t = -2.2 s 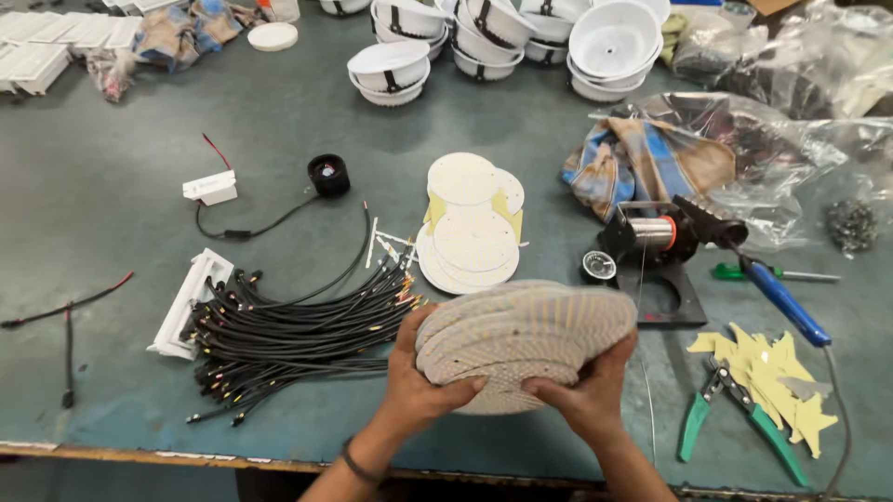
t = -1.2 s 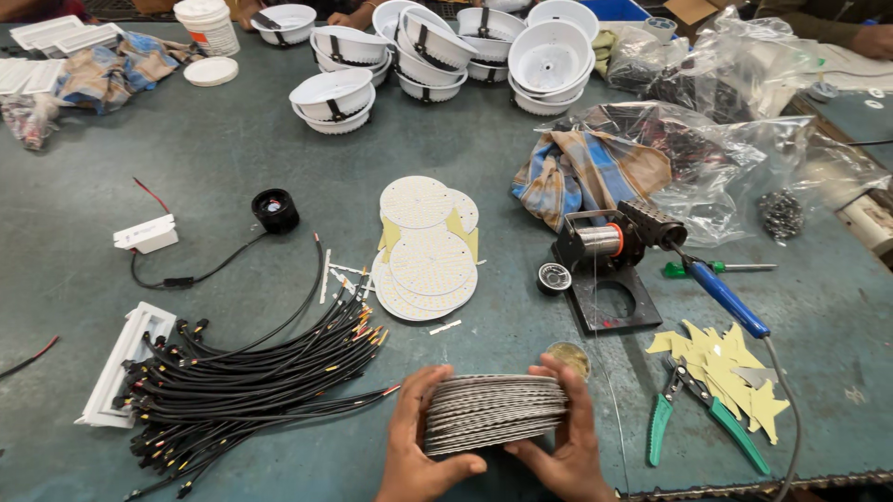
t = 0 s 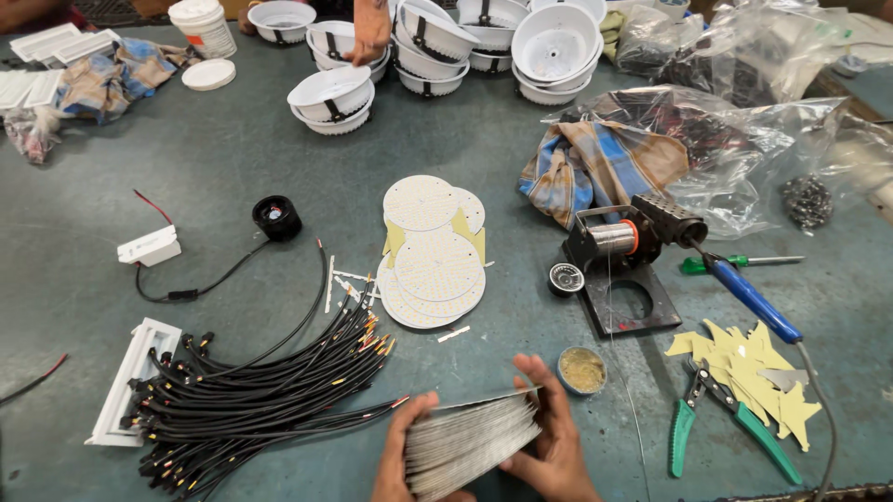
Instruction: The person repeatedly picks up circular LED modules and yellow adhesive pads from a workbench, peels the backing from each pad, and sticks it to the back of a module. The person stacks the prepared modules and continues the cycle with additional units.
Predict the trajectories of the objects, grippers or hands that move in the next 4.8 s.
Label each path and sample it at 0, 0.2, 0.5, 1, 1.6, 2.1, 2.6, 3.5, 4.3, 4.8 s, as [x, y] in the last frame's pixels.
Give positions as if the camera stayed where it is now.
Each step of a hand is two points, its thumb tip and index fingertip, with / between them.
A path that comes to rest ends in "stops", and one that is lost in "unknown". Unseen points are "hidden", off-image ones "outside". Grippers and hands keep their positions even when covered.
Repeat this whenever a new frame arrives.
stack of round LED modules: [472, 442] [466, 425] [465, 403] [416, 371] [345, 129] [357, 89] [327, 80] [264, 61] stops
round white LED module: [420, 204] [420, 204] [420, 204] [420, 204] [420, 204] [420, 204] [420, 204] [383, 156] [493, 441] [502, 448]
round white LED module: [435, 264] [435, 264] [435, 264] [435, 264] [435, 264] [435, 264] [435, 264] [408, 258] outside outside
yellow tab piece: [393, 240] [393, 240] [393, 240] [393, 240] [393, 240] [393, 240] [380, 229] [352, 205] outside outside
yellow tab piece: [460, 226] [460, 226] [460, 226] [460, 226] [460, 226] [460, 226] [460, 226] [437, 199] outside outside
left hand: [460, 485]/[409, 398] [461, 472]/[407, 379] [465, 451]/[427, 376] [392, 381]/[409, 356] [350, 106]/[349, 107] [395, 46]/[379, 45] [456, 240]/[406, 203] [385, 197]/[386, 192] [454, 454]/[466, 400] [479, 467]/[486, 425]
right hand: [497, 463]/[530, 370] [486, 466]/[514, 380] [486, 441]/[512, 372] [470, 415]/[506, 314] [439, 491]/[431, 474] unknown

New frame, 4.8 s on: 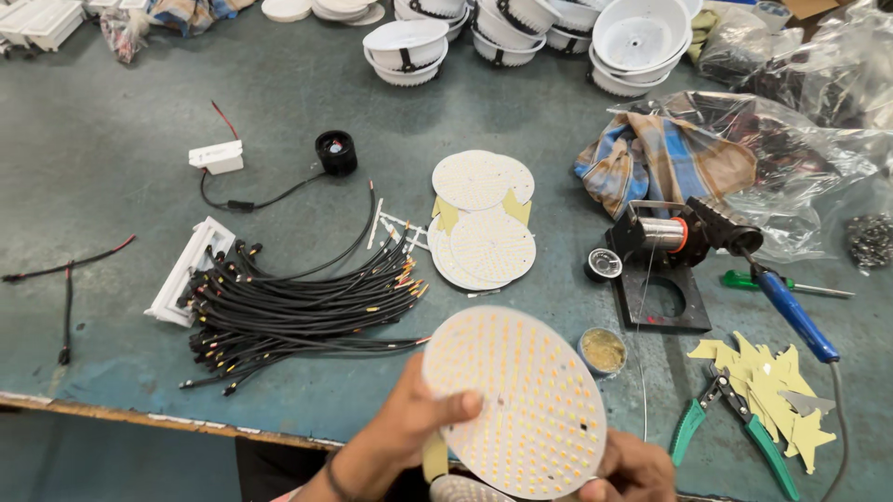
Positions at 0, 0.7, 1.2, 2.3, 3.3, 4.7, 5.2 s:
round white LED module: [513, 402] [494, 401] [453, 418] [476, 368] [508, 340] [548, 393] [484, 373]
round white LED module: [472, 492] [497, 481] hidden [467, 433] [487, 452] [439, 433] [352, 394]
yellow tab piece: [435, 456] hidden hidden hidden hidden hidden [320, 327]
yellow tab piece: [573, 477] [572, 465] hidden [537, 433] hidden hidden hidden
left hand: [492, 410]/[504, 377] [477, 418]/[477, 379] [419, 424]/[419, 408] [431, 394]/[430, 353] [475, 358]/[479, 352] [460, 345]/[467, 375] [304, 306]/[327, 322]
right hand: [590, 456]/[601, 471] [572, 432]/[579, 434] [536, 440]/[529, 442] [527, 435]/[531, 427] [658, 386]/[675, 354] [585, 434]/[580, 399] [509, 368]/[518, 345]

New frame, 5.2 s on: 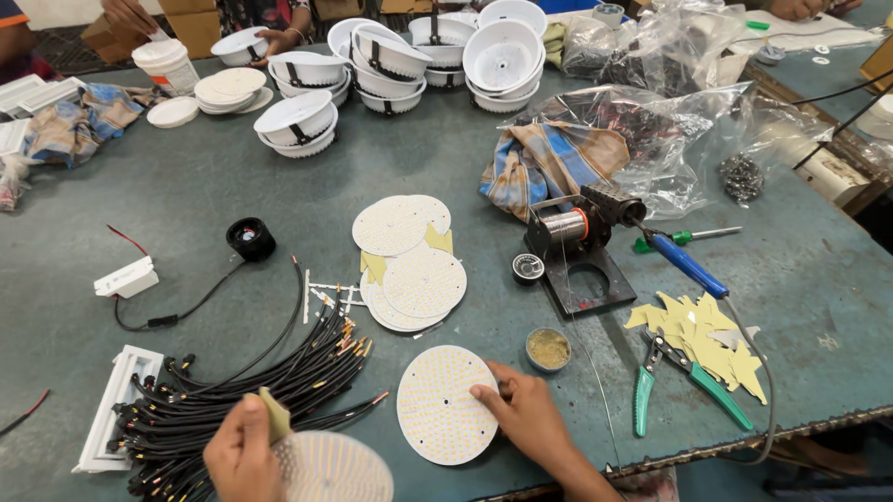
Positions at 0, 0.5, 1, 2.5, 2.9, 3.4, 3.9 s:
round white LED module: [448, 404] [451, 365] [451, 365] hidden hidden hidden hidden
round white LED module: [329, 471] [444, 418] [472, 420] [454, 392] stops
yellow tab piece: [274, 414] [345, 379] [373, 391] [703, 333] hidden hidden hidden
joined pair of LED modules with yellow tabs: [406, 254] [406, 254] [406, 254] [406, 254] [370, 239] [515, 378] [508, 452]
left hand: [252, 398]/[283, 406] [319, 383]/[348, 390] [376, 383]/[367, 398] [393, 258]/[339, 254] [350, 231]/[335, 234] [455, 391]/[441, 367] [471, 400]/[479, 392]
right hand: [475, 391]/[480, 365] [480, 442]/[477, 410] [502, 440]/[501, 409] [685, 347]/[708, 331] [650, 363]/[664, 334] [597, 355]/[568, 342] [583, 445]/[589, 465]

